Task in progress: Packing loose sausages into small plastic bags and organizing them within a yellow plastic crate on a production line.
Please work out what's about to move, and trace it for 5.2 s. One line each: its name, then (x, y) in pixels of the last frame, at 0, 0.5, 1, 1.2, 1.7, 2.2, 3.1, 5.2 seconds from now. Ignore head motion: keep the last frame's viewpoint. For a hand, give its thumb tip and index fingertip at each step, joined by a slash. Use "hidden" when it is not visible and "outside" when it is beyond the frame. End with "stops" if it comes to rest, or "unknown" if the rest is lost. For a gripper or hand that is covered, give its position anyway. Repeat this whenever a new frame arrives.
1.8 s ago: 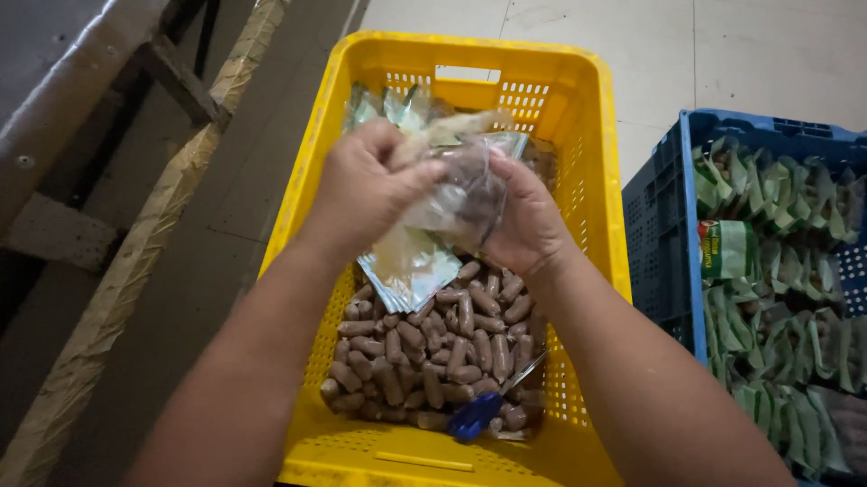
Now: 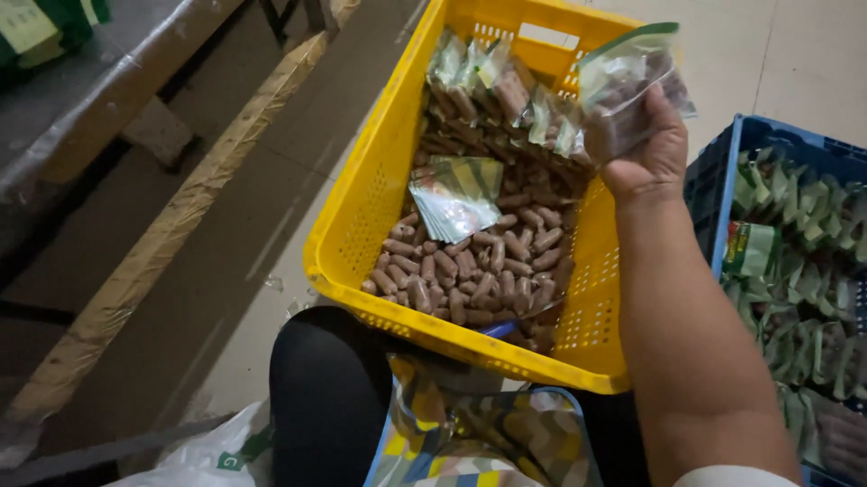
clear green-printed sausage bag: (630, 95) (600, 95) (585, 92) (567, 97) (546, 112) (551, 51) (524, 93) (524, 93)
right hand: (651, 87)/(641, 77) (664, 70)/(618, 68) (644, 59)/(608, 69) (627, 64)/(595, 72) (596, 66)/(552, 80) (664, 63)/(636, 69) (646, 74)/(639, 74) (566, 126)/(541, 122)

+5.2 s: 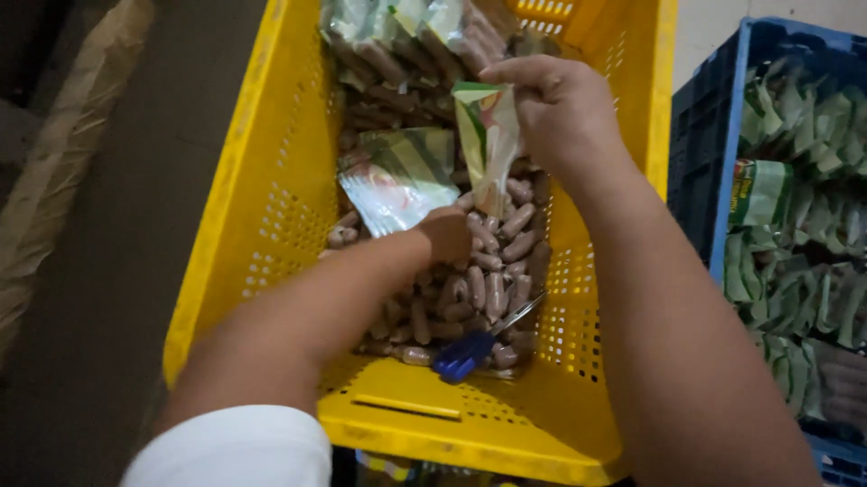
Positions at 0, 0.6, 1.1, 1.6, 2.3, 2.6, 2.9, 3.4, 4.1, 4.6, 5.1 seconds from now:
clear green-printed sausage bag: (488, 142) (487, 146) (482, 135) (461, 41) (471, 50) (466, 62) (471, 41) (503, 10) (470, 75) (498, 66) (481, 45)
handful of small brown sausages: hidden (416, 73) hidden hidden (393, 76) hidden hidden hidden hidden hidden hidden
left hand: (489, 223)/(511, 196) (435, 94)/(422, 53) (469, 144)/(466, 138) (439, 93)/(414, 104) (381, 81)/(366, 65) (451, 260)/(463, 259) (460, 297)/(449, 287) (331, 4)/outside (451, 100)/(438, 111) (453, 139)/(441, 152) (422, 249)/(419, 251)
right hand: (519, 84)/(482, 81) (504, 94)/(483, 82) (484, 73)/(480, 67) (490, 48)/(472, 50) (512, 56)/(497, 58) (531, 44)/(504, 33) (523, 48)/(487, 39) (554, 5)/(496, 3) (480, 70)/(461, 60) (557, 19)/(521, 18) (529, 32)/(489, 29)

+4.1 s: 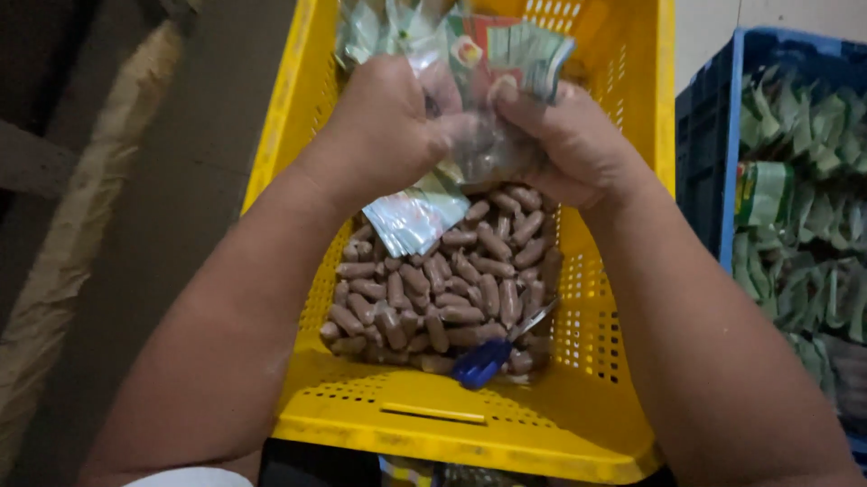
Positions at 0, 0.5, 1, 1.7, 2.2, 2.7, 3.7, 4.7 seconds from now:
clear green-printed sausage bag: (488, 101) (514, 92) (499, 74) (523, 49) (487, 94) (478, 96) stops
handful of small brown sausages: hidden hidden hidden (392, 51) (435, 68) (436, 75) (459, 61) hidden
left hand: (470, 126)/(457, 136) (466, 158)/(454, 171) (434, 265)/(431, 267) (375, 54)/(385, 50) (461, 95)/(455, 88) (461, 110)/(461, 94) (419, 75)/(406, 80) (470, 102)/(451, 104)
right hand: (499, 98)/(477, 87) (571, 49)/(534, 46) (545, 62)/(505, 59) (593, 16)/(537, 16) (511, 60)/(482, 72) (526, 47)/(467, 74) (544, 34)/(466, 62) (500, 56)/(470, 73)

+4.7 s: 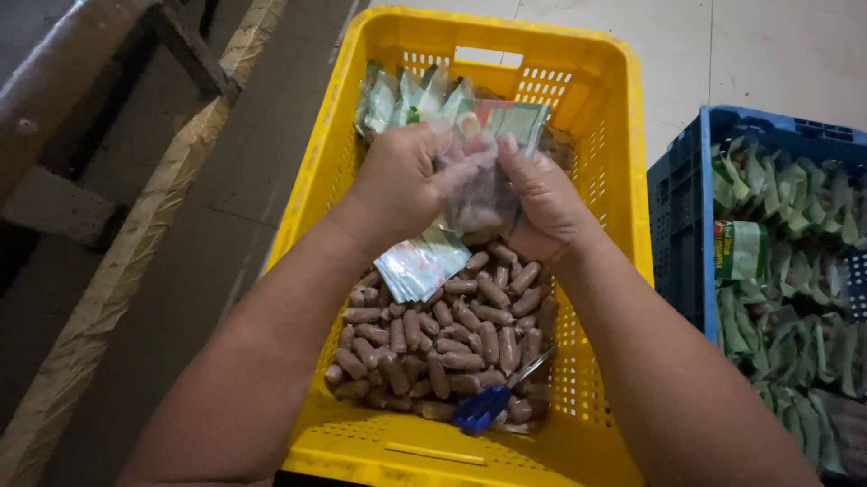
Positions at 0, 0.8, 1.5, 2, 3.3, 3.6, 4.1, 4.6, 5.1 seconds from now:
clear green-printed sausage bag: (484, 165) (484, 169) (519, 142) (536, 119) (496, 160) (501, 154) (516, 139) (510, 130) (479, 156)
handful of small brown sausages: hidden hidden hidden (467, 243) (451, 141) hidden hidden hidden hidden
small brown sausage: hidden hidden hidden hidden hidden hidden hidden (461, 212) (437, 139)
left hand: (475, 169)/(460, 171) (461, 161)/(435, 172) (468, 275)/(468, 273) (467, 260)/(457, 253) (495, 154)/(467, 159) (457, 161)/(449, 160) (484, 267)/(483, 258) (469, 226)/(464, 230) (431, 160)/(423, 136)
right hand: (500, 135)/(475, 146) (506, 149)/(478, 147) (587, 106)/(552, 104) (615, 95)/(562, 95) (505, 139)/(488, 150) (514, 144)/(495, 129) (575, 110)/(538, 110) (553, 108)/(522, 111) (520, 114)/(488, 124)

